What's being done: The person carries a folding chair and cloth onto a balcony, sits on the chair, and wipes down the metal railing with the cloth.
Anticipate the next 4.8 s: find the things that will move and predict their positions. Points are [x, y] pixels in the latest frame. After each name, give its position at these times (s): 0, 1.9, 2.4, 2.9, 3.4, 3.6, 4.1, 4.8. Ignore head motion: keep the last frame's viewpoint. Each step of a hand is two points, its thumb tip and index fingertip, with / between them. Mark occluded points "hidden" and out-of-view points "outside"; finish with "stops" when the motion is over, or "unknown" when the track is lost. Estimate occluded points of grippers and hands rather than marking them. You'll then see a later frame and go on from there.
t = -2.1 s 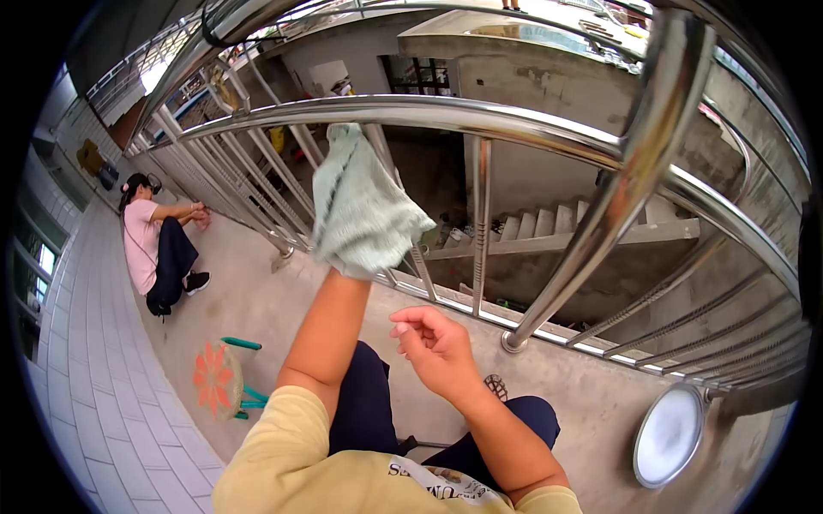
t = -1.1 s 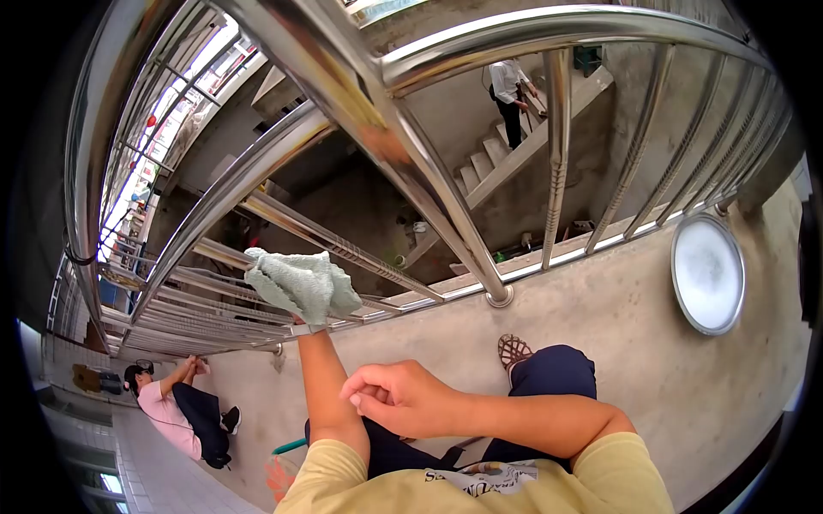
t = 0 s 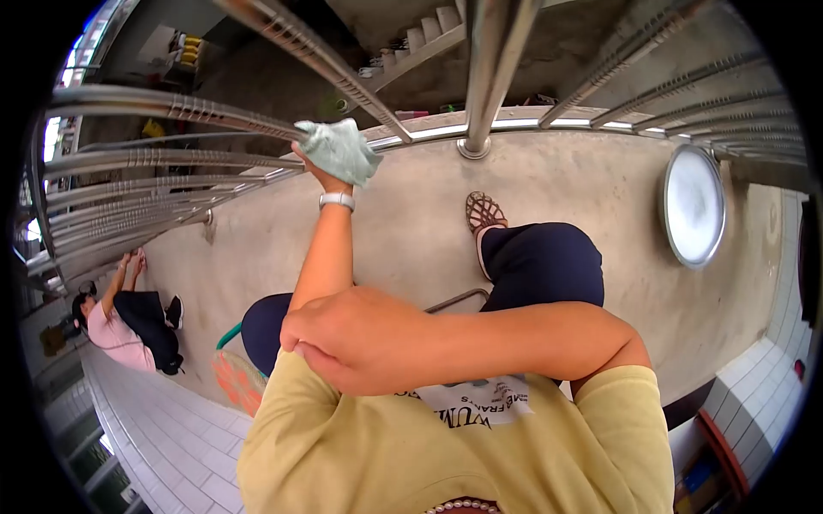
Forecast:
pale green cloth: [338, 150] [351, 81] [293, 165] [345, 142] outside outside [360, 100] [411, 149]
left hand: [295, 138]/[318, 130] [344, 94]/[352, 89] [285, 132]/[275, 116] [306, 201]/[230, 149] [250, 173]/[252, 157] [252, 168]/[255, 153] [255, 159]/[259, 148] [252, 156]/[252, 141]
right hand: [312, 343]/[303, 343] [303, 146]/[290, 134] [317, 142]/[330, 105] [356, 83]/[322, 85] unknown

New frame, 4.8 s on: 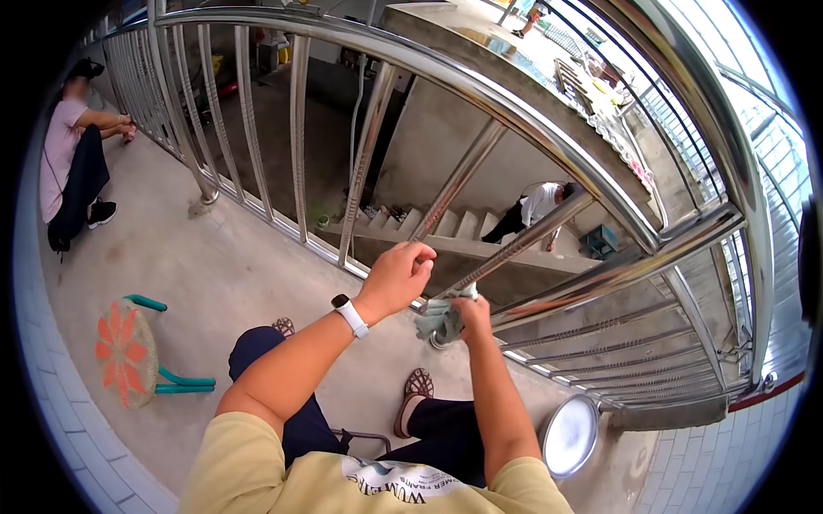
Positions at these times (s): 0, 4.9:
pale green cloth: [441, 319] [571, 282]
left hand: [431, 262]/[431, 252] [573, 436]/[612, 463]
right hand: [454, 298]/[454, 292] [567, 272]/[584, 278]

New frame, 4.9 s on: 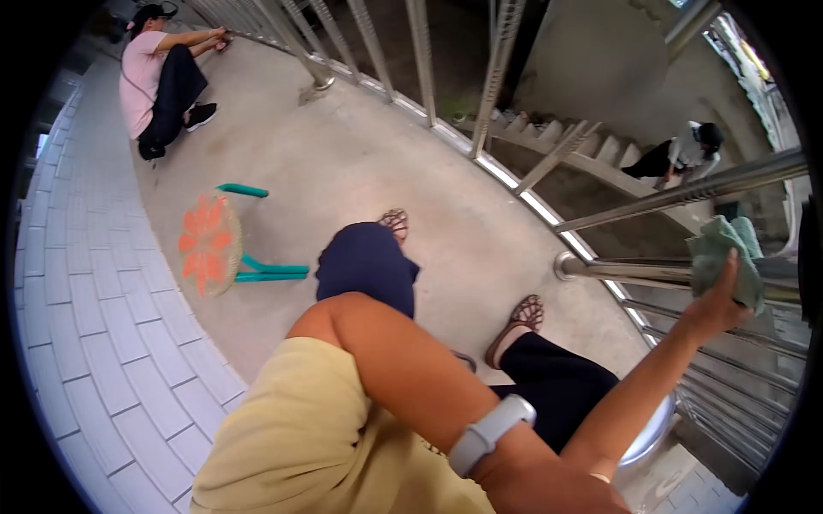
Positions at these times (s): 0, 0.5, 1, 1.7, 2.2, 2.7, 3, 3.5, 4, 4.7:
pale green cloth: [724, 260] [691, 253] [604, 264] [651, 265] [750, 326] [616, 275] [605, 273] [648, 258] [777, 335] [647, 265]
right hand: [725, 245]/[736, 261] [693, 241]/[713, 263] [616, 255]/[628, 259] [669, 255]/[674, 254] [757, 304]/[781, 317] [625, 265]/[630, 261] [606, 265]/[616, 261] [649, 254]/[668, 248] [753, 307]/[778, 311] [672, 278]/[673, 258]

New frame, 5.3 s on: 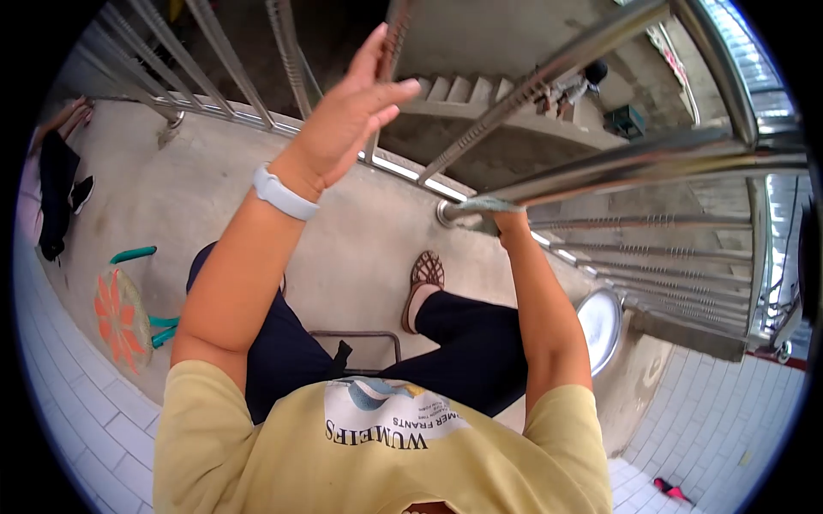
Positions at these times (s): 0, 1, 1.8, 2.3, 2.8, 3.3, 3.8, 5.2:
pale green cloth: [487, 206] [607, 153] [449, 163] [502, 131] [479, 137] [448, 153] stops
left hand: [417, 81]/[392, 33] [422, 96]/[378, 26] [420, 103]/[375, 21] [425, 108]/[376, 23] [432, 113]/[375, 25] unknown
right hand: [482, 201]/[491, 193] [571, 141]/[623, 132] [438, 149]/[441, 143] [498, 132]/[529, 110] [470, 127]/[486, 101] [441, 141]/[443, 139] [439, 139]/[450, 129] [439, 137]/[453, 134]

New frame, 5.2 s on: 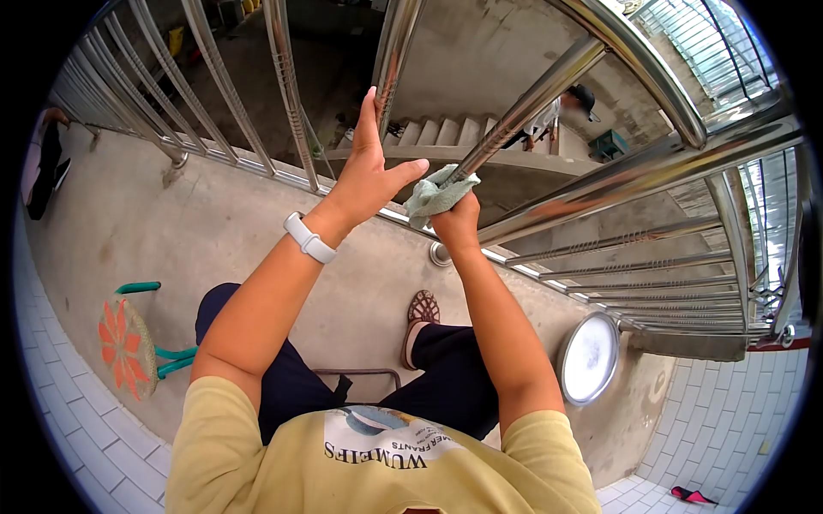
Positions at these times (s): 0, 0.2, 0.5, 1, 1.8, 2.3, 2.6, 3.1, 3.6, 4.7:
pale green cloth: [437, 195] [433, 199] [421, 206] [420, 204] [447, 206] [428, 225] [425, 199] [356, 153] [387, 131] [398, 98]
right hand: [427, 183]/[439, 180] [422, 189]/[433, 186] [413, 198]/[416, 196] [416, 195]/[417, 191] [422, 208]/[458, 156] [436, 236]/[436, 167] [435, 226]/[449, 148] [408, 219]/[428, 152] [410, 229]/[408, 185] [403, 233]/[396, 214]

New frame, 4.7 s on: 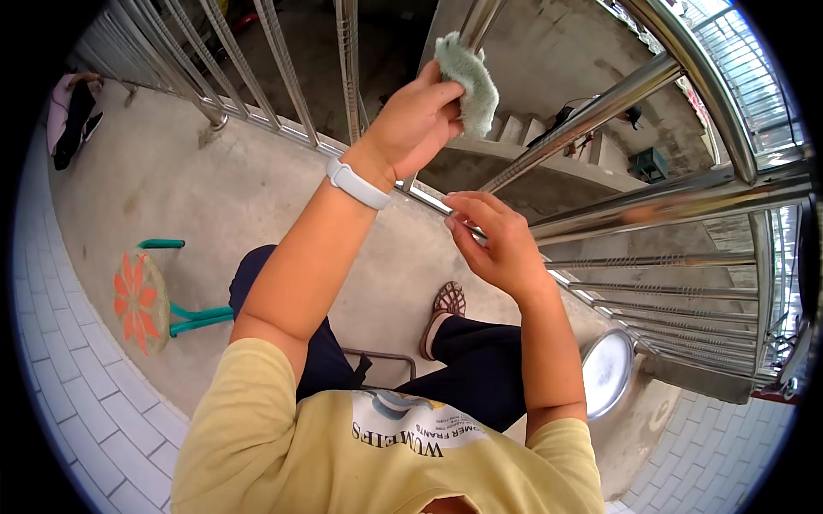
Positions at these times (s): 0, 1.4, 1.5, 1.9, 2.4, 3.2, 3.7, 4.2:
pale green cloth: [468, 84] [472, 9] [475, 2] [490, 66] [421, 156] [543, 175] [550, 140] [498, 179]
left hand: [465, 81]/[476, 55] [462, 44]/outside [455, 23]/outside [467, 40]/[489, 10] [409, 123]/[419, 121] [465, 157]/[462, 134] [473, 165]/[477, 157] [486, 172]/[492, 170]
right hand: [455, 222]/[451, 201] [441, 230]/[436, 211] [446, 231]/[441, 212] [450, 234]/[446, 215] [446, 232]/[442, 213] [585, 177]/[575, 159] [539, 136]/[573, 120] [488, 183]/[501, 164]

